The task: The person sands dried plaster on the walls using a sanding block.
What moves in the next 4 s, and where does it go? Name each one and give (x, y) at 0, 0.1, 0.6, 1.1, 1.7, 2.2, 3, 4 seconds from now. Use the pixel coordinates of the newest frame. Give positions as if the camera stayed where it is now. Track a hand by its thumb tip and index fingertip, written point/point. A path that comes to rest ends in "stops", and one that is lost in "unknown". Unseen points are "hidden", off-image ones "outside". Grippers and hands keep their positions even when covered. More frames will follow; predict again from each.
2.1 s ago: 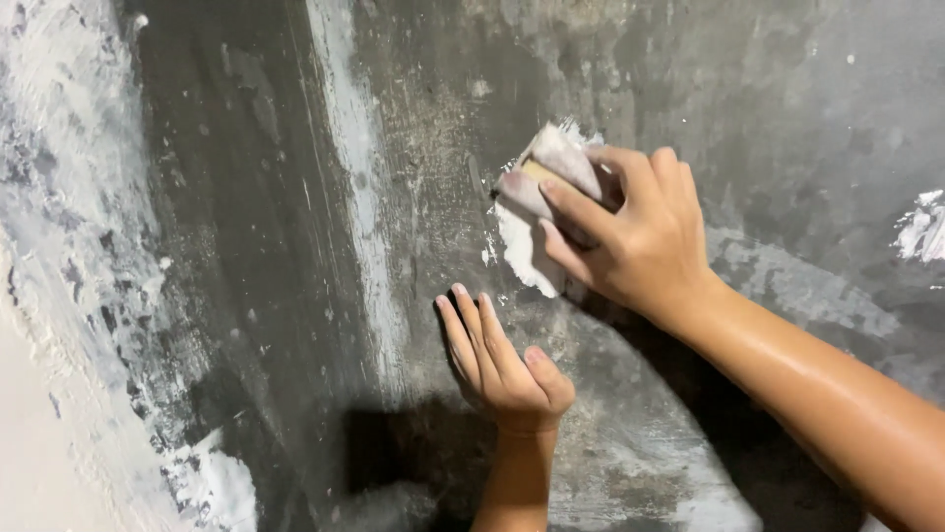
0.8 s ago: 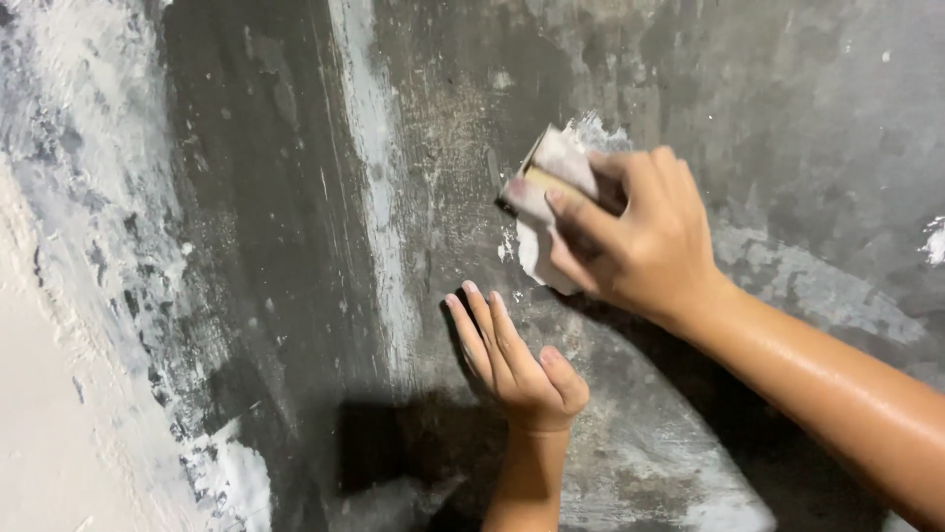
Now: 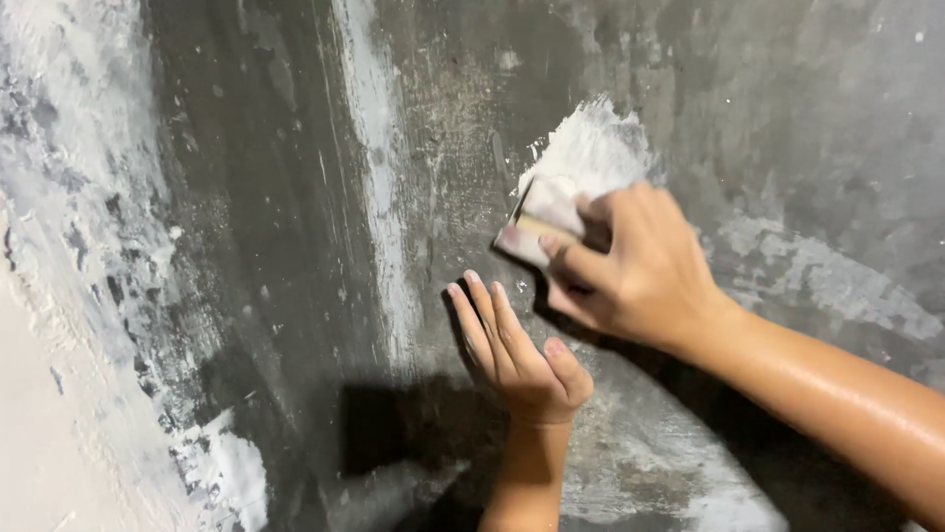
sanding block wrapped in sandpaper: (561, 233) (564, 230) (593, 149) (574, 190) (582, 197) (600, 146) (585, 166) (585, 232)
right hand: (549, 259)/(563, 222) (560, 272)/(575, 242) (569, 217)/(609, 185) (566, 231)/(597, 197) (555, 256)/(547, 215) (581, 195)/(615, 161) (563, 214)/(604, 189) (565, 265)/(562, 226)

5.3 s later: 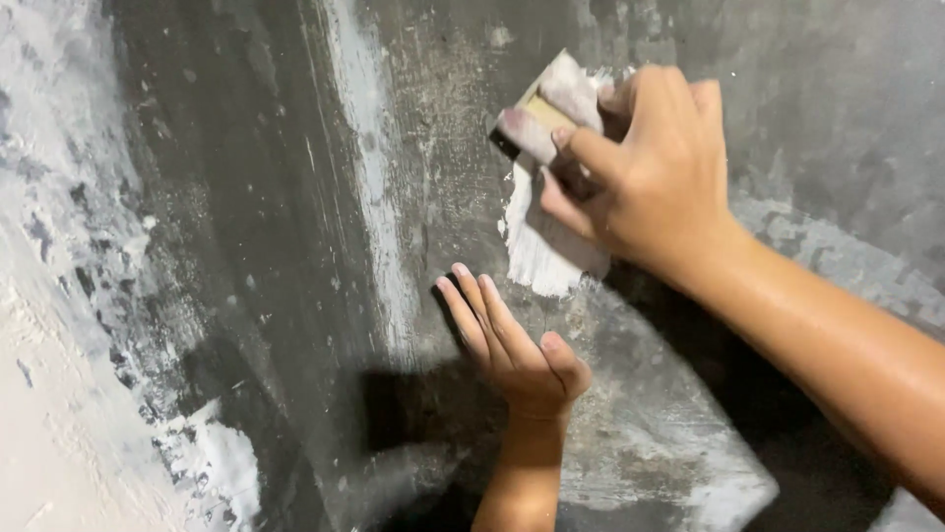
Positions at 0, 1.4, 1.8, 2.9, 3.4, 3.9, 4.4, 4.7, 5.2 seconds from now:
sanding block wrapped in sandpaper: (564, 126) (556, 209) (574, 178) (545, 284) (546, 221) (570, 165) (568, 166) (582, 177) (572, 184)
left hand: (542, 329)/(479, 276) (538, 329)/(476, 276) (540, 329)/(479, 275) (549, 338)/(482, 275) (555, 333)/(486, 272) (553, 331)/(483, 271) (545, 316)/(505, 267) (547, 311)/(530, 268) (632, 249)/(617, 204)
right hand: (532, 186)/(539, 142) (538, 244)/(548, 204) (552, 220)/(556, 176) (525, 304)/(527, 289) (537, 265)/(521, 208) (554, 203)/(578, 173) (552, 215)/(574, 177) (599, 247)/(610, 209) (666, 249)/(661, 222)

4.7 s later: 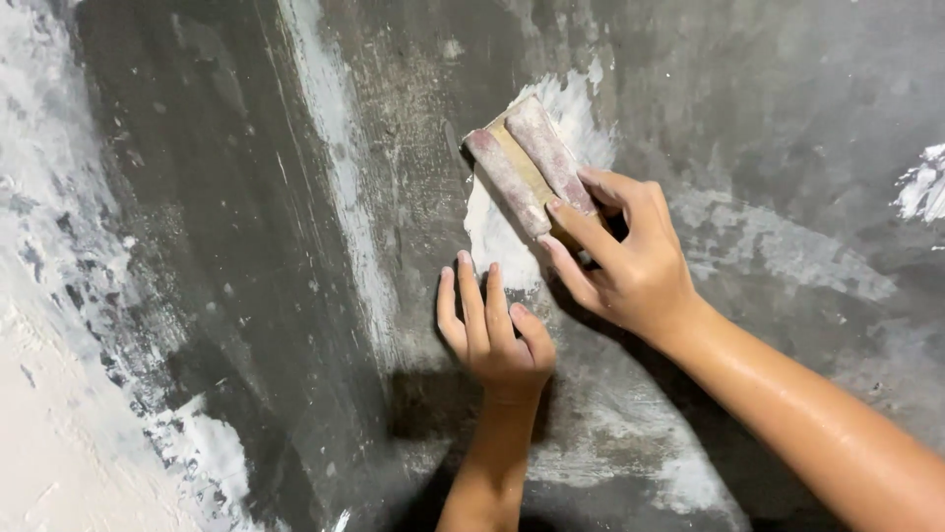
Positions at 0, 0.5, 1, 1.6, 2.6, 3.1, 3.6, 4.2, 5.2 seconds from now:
sanding block wrapped in sandpaper: (529, 171) (518, 179) (528, 184) (539, 189) (524, 201) (536, 235) (484, 199) (562, 264) (555, 257)
left hand: (509, 306)/(489, 264) (584, 240)/(563, 196) (586, 230)/(569, 187) (588, 235)/(581, 174) (549, 262)/(555, 202) (542, 297)/(549, 237) (503, 267)/(490, 185) (562, 316)/(584, 260) (556, 313)/(572, 255)
right hand: (552, 240)/(557, 202) (612, 239)/(605, 213) (645, 250)/(645, 218) (661, 256)/(665, 220) (668, 296)/(674, 255) (669, 309)/(677, 265) (663, 311)/(673, 266) (678, 308)/(689, 264) (694, 312)/(701, 262)

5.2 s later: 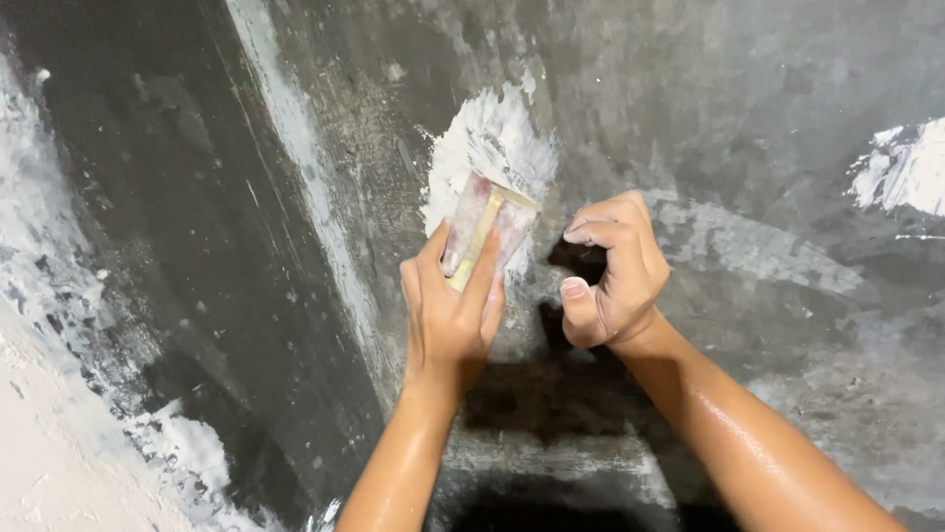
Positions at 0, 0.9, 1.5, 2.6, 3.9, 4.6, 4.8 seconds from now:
sanding block wrapped in sandpaper: (486, 236) (461, 211) (481, 204) (462, 187) (472, 203) (454, 192) (497, 239)
left hand: (494, 284)/(495, 234) (480, 257)/(467, 207) (496, 254)/(491, 206) (495, 228)/(468, 176) (503, 244)/(483, 195) (483, 236)/(464, 184) (503, 283)/(505, 231)
right hand: (564, 272)/(581, 232) (568, 271)/(583, 232) (560, 248)/(578, 208) (555, 239)/(571, 201) (565, 246)/(579, 206) (568, 248)/(579, 212) (579, 246)/(590, 211)

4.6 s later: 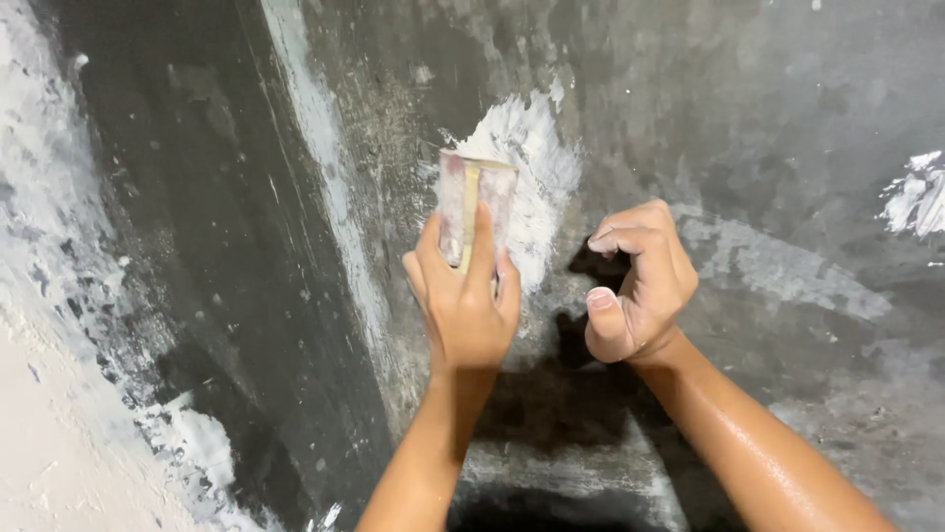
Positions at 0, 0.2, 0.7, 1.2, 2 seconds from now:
sanding block wrapped in sandpaper: (474, 214) (516, 265) (487, 306) (458, 336) (427, 367)
left hand: (501, 260)/(485, 207) (520, 309)/(525, 257) (472, 325)/(471, 275) (435, 351)/(439, 299) (412, 383)/(418, 327)
right hand: (594, 283)/(604, 244) (604, 281)/(616, 243) (599, 276)/(605, 240) (563, 268)/(566, 246) (507, 247)/(515, 254)

